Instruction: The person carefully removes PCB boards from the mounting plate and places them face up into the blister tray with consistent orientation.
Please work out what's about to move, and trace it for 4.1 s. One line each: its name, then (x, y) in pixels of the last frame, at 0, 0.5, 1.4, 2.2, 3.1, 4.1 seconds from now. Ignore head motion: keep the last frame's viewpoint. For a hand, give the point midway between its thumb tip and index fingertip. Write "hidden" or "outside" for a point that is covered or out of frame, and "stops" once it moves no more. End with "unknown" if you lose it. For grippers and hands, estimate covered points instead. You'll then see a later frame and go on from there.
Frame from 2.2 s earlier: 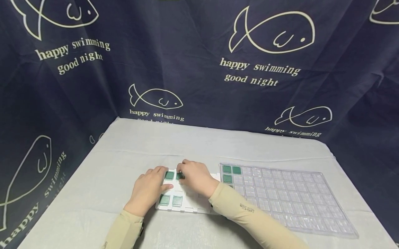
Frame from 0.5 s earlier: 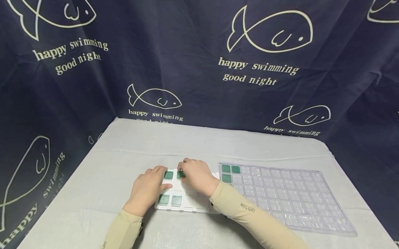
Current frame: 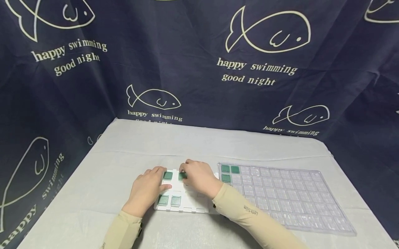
small green square PCB: (183, 176) (188, 177) (201, 177) (222, 177) (237, 179) (237, 178)
right hand: (186, 177) (190, 178) (204, 179) (224, 180) (240, 180) (241, 179)

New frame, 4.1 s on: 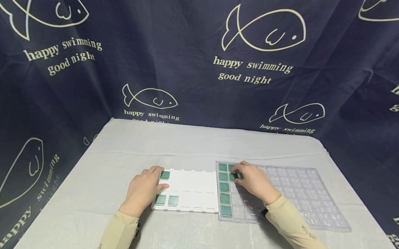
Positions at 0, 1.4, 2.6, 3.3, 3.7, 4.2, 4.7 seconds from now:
right hand: (238, 178) (230, 182) (208, 193) (192, 196) (183, 197) (176, 202) (177, 203)

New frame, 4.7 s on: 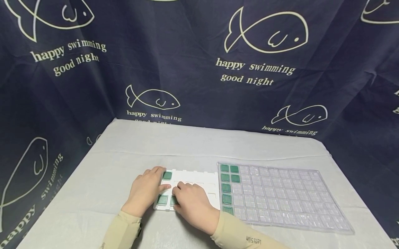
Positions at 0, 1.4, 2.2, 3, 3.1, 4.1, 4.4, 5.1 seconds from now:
small green square PCB: (175, 201) (178, 198) (187, 196) (212, 191) (215, 191) (236, 187) stops
right hand: (179, 203) (182, 200) (190, 197) (215, 194) (218, 194) (238, 189) stops

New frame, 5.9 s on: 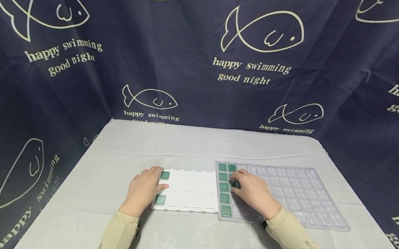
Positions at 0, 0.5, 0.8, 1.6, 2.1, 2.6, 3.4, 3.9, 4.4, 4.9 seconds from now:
right hand: (235, 187) (226, 184) (220, 183) (199, 177) (183, 175) (171, 175) (168, 177) (169, 177) (171, 177) (175, 178)

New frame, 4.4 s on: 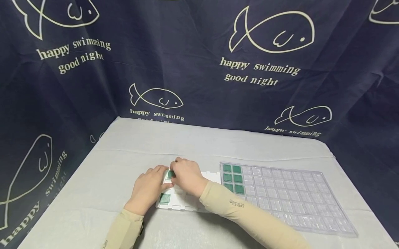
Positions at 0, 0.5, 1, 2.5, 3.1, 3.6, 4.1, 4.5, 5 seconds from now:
small green square PCB: (172, 174) (176, 176) (185, 179) (222, 194) (241, 201) stops
right hand: (176, 177) (180, 177) (188, 179) (225, 197) (243, 204) (245, 204) (245, 203) (244, 203) (241, 201)

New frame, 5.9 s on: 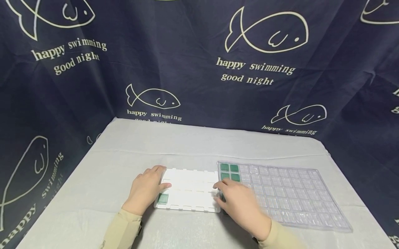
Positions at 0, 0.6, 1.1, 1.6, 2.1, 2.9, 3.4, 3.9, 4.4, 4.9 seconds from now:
small green square PCB: (163, 198) (163, 198) (163, 198) (163, 198) (162, 198) (163, 198) (169, 198) (183, 198) (203, 200) (230, 205)
right hand: (218, 195) (195, 197) (178, 201) (167, 200) (167, 200) (168, 197) (173, 199) (186, 200) (205, 202) (231, 208)

